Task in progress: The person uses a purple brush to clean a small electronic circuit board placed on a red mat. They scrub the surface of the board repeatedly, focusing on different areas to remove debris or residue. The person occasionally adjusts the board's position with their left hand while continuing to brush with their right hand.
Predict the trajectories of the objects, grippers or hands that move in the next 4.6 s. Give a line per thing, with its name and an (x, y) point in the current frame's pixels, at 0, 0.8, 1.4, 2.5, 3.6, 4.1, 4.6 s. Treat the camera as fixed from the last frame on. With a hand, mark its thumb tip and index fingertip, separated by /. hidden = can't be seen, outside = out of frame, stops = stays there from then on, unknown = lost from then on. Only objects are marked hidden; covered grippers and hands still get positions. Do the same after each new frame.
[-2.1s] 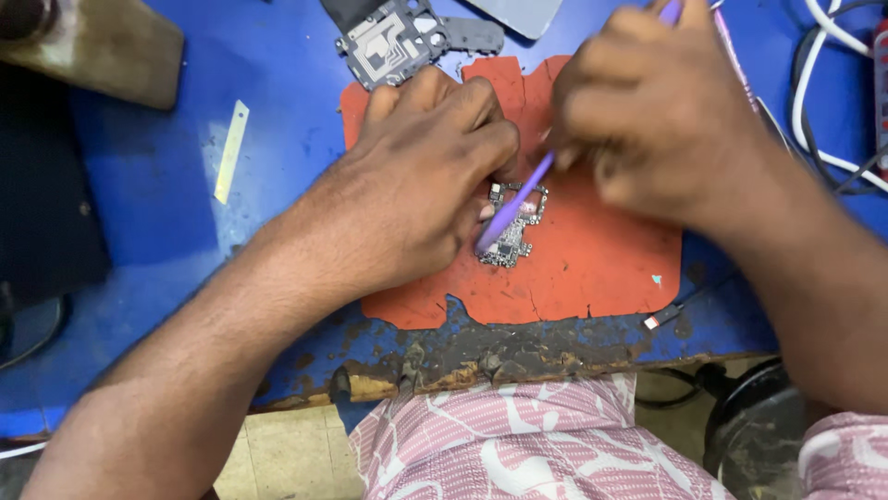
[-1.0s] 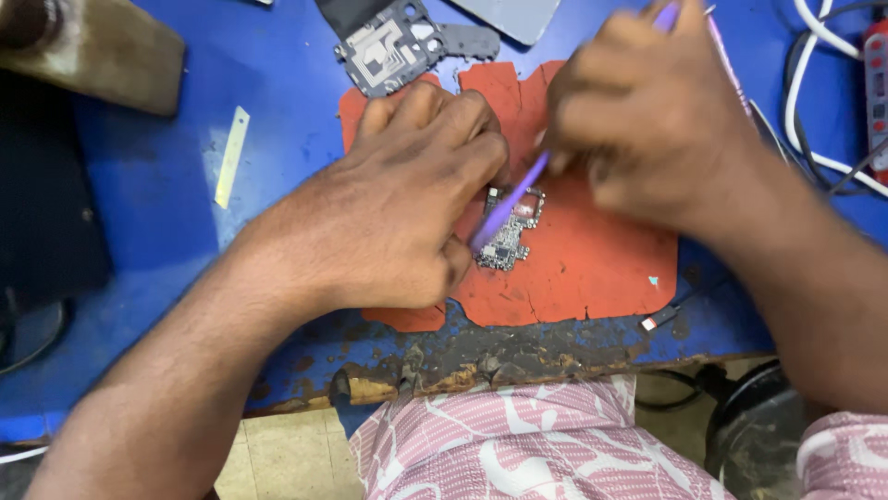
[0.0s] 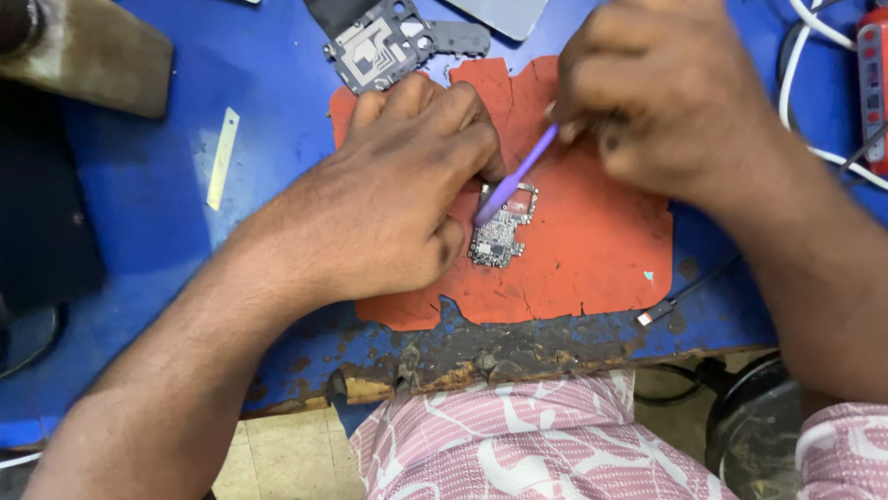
purple brush: (529, 161) (545, 182) (557, 163) (517, 201) (501, 232) (528, 183) (546, 167)
left hand: (448, 216)/(477, 180) (461, 202)/(487, 178) (452, 203)/(482, 179) stops
right hand: (577, 129)/(569, 119) (601, 144)/(587, 144) (609, 141)/(591, 137) (581, 160)/(561, 171) (560, 185)/(543, 204) (579, 147)/(580, 149) (601, 125)/(585, 126)

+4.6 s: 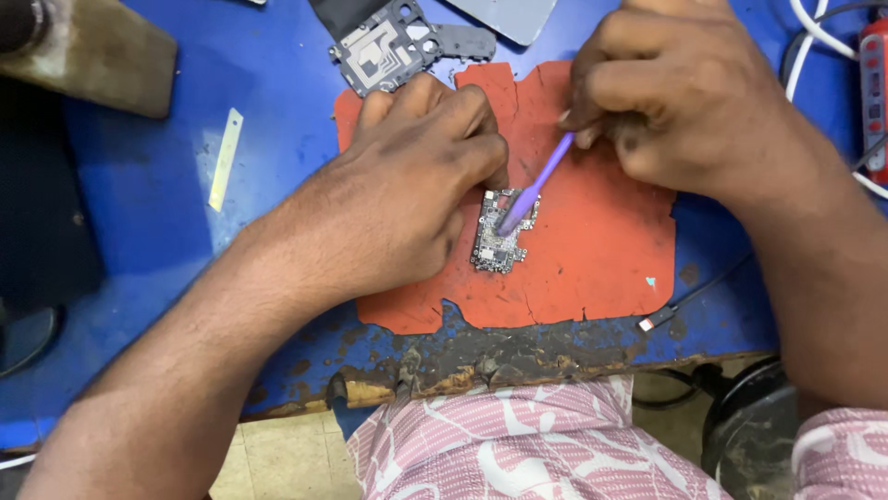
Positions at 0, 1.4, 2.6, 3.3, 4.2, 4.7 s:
purple brush: (548, 168) (541, 206) (533, 187) (518, 203) (523, 179) (529, 170)
right hand: (603, 127)/(588, 127) (602, 168)/(585, 174) (577, 150)/(571, 152) (570, 157)/(571, 175) (569, 141)/(572, 148) (587, 119)/(580, 144)

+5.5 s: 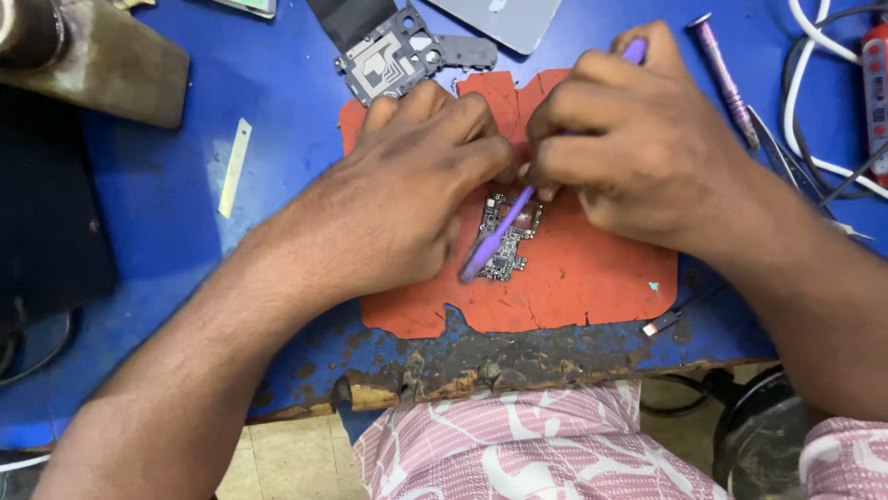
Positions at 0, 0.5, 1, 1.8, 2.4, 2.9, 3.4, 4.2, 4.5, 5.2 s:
purple brush: (512, 214) (536, 187) (548, 189) (531, 228) (535, 219) (512, 224) (535, 171) (520, 201) (520, 202) (554, 167)
left hand: (466, 214)/(499, 174) (455, 212)/(507, 188) (459, 206)/(492, 178) (458, 202)/(492, 178) (456, 208)/(495, 179) (457, 211)/(495, 179) (461, 208)/(490, 196) stops
right hand: (572, 169)/(564, 182) (577, 144)/(574, 154) (588, 148)/(583, 149) (596, 190)/(573, 195) (586, 174)/(581, 185) (583, 178)/(562, 188) (581, 140)/(572, 142) (576, 155)/(561, 164) (570, 156)/(562, 166) (612, 134)/(589, 142)

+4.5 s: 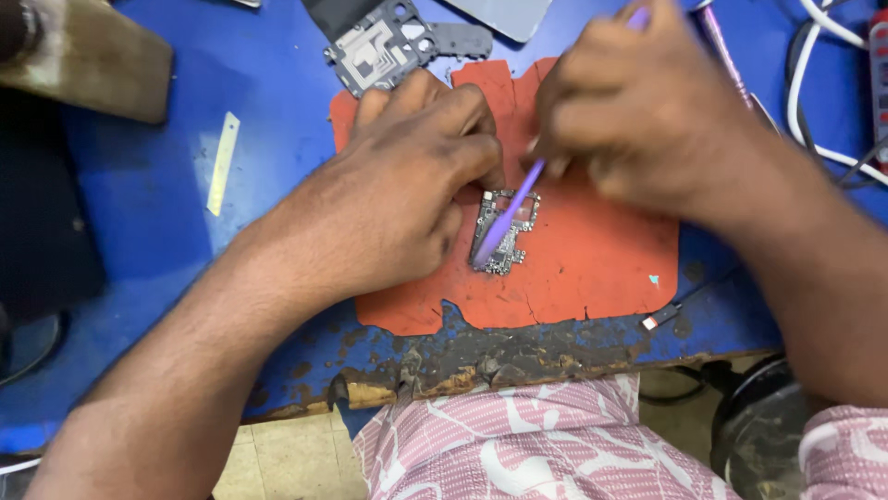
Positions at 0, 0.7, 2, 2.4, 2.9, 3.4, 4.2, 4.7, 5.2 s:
purple brush: (519, 197) (553, 161) (521, 218) (526, 181) (505, 225) (515, 191) (522, 176) (526, 170) (532, 167)
left hand: (453, 207)/(490, 191) (456, 207)/(485, 188) (459, 206)/(492, 188) (446, 206)/(484, 193) (456, 206)/(492, 187) (451, 207)/(488, 191) (460, 202)/(496, 167) (458, 200)/(492, 165) (456, 203)/(489, 180)
right hand: (568, 151)/(561, 160) (611, 128)/(587, 136) (589, 178)/(569, 184) (577, 145)/(570, 150) (575, 180)/(554, 190) (571, 138)/(567, 152) (598, 120)/(583, 132) (585, 124)/(577, 139) (581, 127)/(573, 128)

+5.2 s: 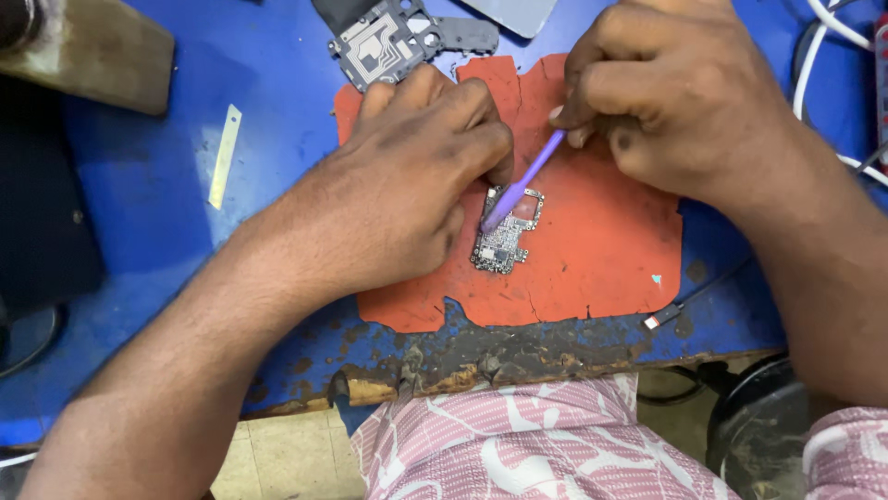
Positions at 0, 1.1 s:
purple brush: (537, 164) (529, 204)
right hand: (587, 124)/(580, 125) (578, 161)/(577, 169)

